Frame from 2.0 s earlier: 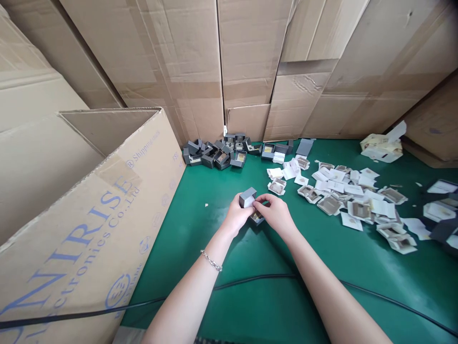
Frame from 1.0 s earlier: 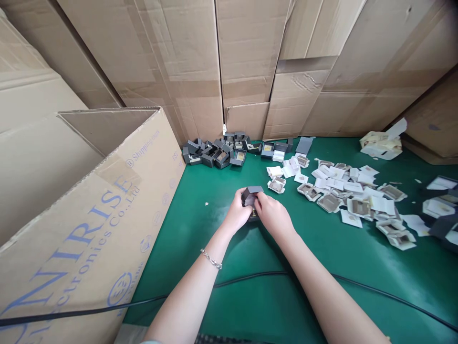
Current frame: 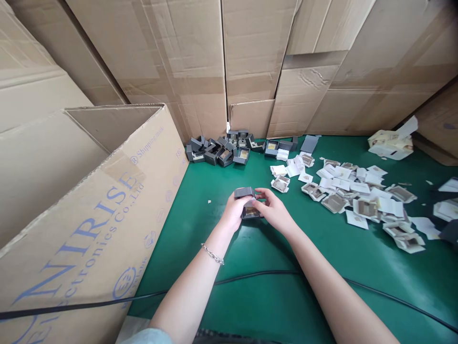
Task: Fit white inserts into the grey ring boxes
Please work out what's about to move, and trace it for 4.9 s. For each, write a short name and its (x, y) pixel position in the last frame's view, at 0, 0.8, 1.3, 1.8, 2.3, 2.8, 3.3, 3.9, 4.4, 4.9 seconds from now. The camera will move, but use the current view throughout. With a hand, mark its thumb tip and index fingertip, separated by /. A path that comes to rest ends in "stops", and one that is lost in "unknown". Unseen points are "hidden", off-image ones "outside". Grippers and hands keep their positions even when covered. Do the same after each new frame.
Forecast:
grey ring box: (248, 203) (259, 208) (248, 195) (245, 193) (243, 189) (248, 194) (250, 191) (249, 196) (252, 194) (252, 194)
white slotted ring insert: (281, 184) (281, 184) (281, 184) (277, 186) (268, 195) (273, 197) (274, 197) (278, 193) (268, 194) (262, 193)
left hand: (253, 196)/(250, 192) (260, 203)/(262, 196) (252, 202)/(250, 188) (248, 201)/(245, 187) (242, 193)/(241, 185) (246, 194)/(246, 185) (245, 192)/(245, 184) (248, 192)/(239, 179) (251, 190)/(253, 188) (260, 196)/(263, 189)
right hand: (254, 201)/(254, 192) (254, 211)/(249, 203) (278, 181)/(277, 176) (274, 185)/(279, 182) (265, 196)/(269, 183) (269, 199)/(270, 183) (270, 200)/(270, 183) (272, 194)/(278, 174) (262, 201)/(269, 180) (260, 204)/(255, 196)

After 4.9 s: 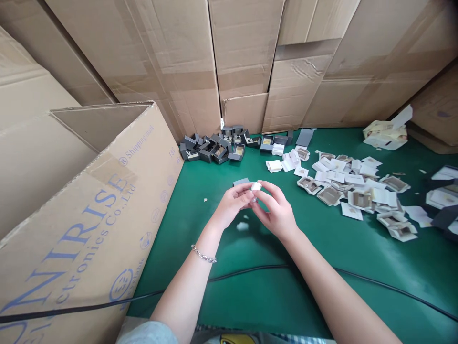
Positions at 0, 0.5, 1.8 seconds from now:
left hand: (254, 193)/(258, 185) (240, 180)/(242, 181) (246, 189)/(256, 188)
right hand: (255, 201)/(250, 193) (257, 196)/(257, 187) (254, 198)/(261, 179)

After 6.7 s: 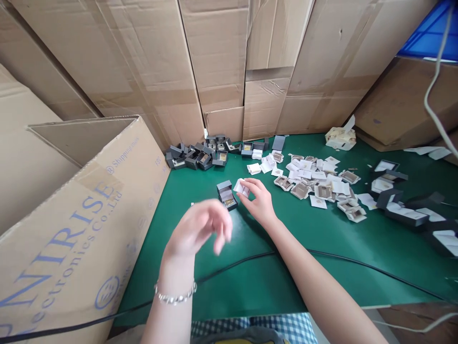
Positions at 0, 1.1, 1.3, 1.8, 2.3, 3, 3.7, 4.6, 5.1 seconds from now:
white slotted ring insert: (241, 187) (245, 190) (240, 191) (240, 192) (240, 188) (234, 194) (235, 193) (233, 195) (232, 196)
right hand: (240, 193)/(239, 183) (243, 186)/(246, 186) (240, 188)/(242, 188) (241, 188)/(242, 188) (237, 193)/(241, 187) (234, 198)/(233, 185) (234, 197)/(233, 188) (231, 198)/(227, 190) (231, 199)/(228, 190)

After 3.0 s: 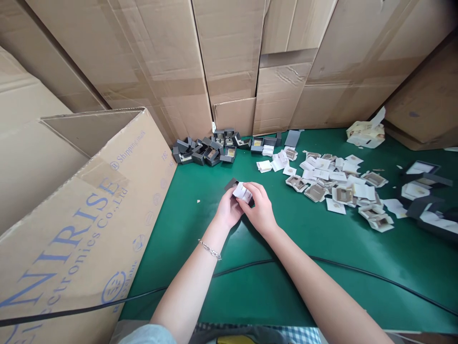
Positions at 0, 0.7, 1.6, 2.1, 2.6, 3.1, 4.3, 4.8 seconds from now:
grey ring box: (234, 191) (237, 190) (235, 187) (235, 186) (238, 185) (237, 184) (235, 184) (245, 196)
white slotted ring insert: (242, 193) (244, 193) (241, 194) (240, 195) hidden hidden hidden (247, 206)
left hand: (238, 187)/(243, 187) (234, 181)/(241, 182) (237, 183)/(231, 177) (238, 183)/(231, 177) (237, 182)/(233, 178) (235, 181)/(233, 176) (234, 184)/(233, 177) (253, 199)/(242, 181)
right hand: (242, 198)/(241, 184) (242, 196)/(241, 187) (238, 198)/(235, 189) (239, 198)/(236, 188) (237, 194)/(234, 194) (236, 193)/(233, 196) (238, 199)/(232, 199) (253, 197)/(250, 195)

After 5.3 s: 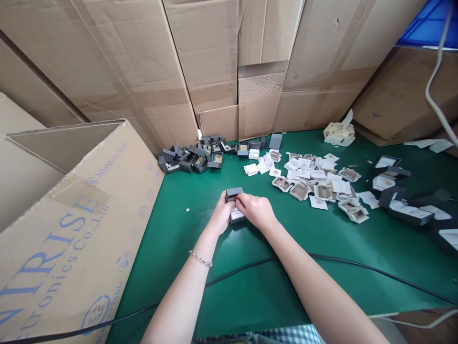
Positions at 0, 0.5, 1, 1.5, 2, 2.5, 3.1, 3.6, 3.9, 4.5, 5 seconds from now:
grey ring box: (235, 204) (234, 203) (226, 202) (229, 204) (229, 203) (226, 200) (224, 196) (235, 201) (237, 202) (233, 198) (239, 203)
white slotted ring insert: (237, 214) (236, 212) (231, 204) (233, 208) (234, 207) (231, 204) (226, 198) (236, 203) (238, 204) (234, 200) (240, 207)
flat white lid insert: (275, 172) (275, 172) (275, 172) (275, 172) (275, 172) (275, 172) (270, 170) (245, 186) (238, 189) (257, 177) (238, 196)
left hand: (239, 203)/(236, 192) (238, 198)/(234, 192) (229, 194)/(225, 188) (233, 196)/(229, 190) (235, 198)/(232, 190) (229, 193)/(223, 183) (228, 196)/(218, 187) (237, 200)/(229, 187) (240, 199)/(234, 186) (229, 193)/(232, 188) (240, 201)/(240, 191)
right hand: (239, 198)/(240, 202) (238, 198)/(238, 202) (226, 205)/(225, 200) (228, 204)/(229, 203) (228, 211)/(228, 201) (231, 203)/(230, 194) (269, 170)/(271, 175) (246, 186)/(246, 186) (244, 189)/(243, 191) (256, 181)/(258, 187) (247, 196)/(242, 199)

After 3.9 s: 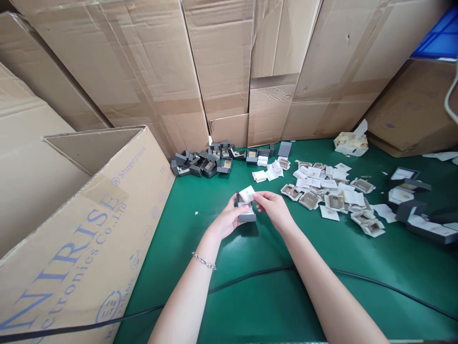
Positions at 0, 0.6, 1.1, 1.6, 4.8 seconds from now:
flat white lid insert: (248, 195) (267, 184) (247, 202) (248, 205) hidden
left hand: (248, 205)/(243, 192) (238, 199)/(240, 194) (249, 207)/(249, 197) (253, 210)/(253, 199) (230, 170)/(220, 168)
right hand: (253, 195)/(252, 197) (266, 188)/(268, 194) (256, 203)/(250, 205) (256, 203)/(250, 205) unknown

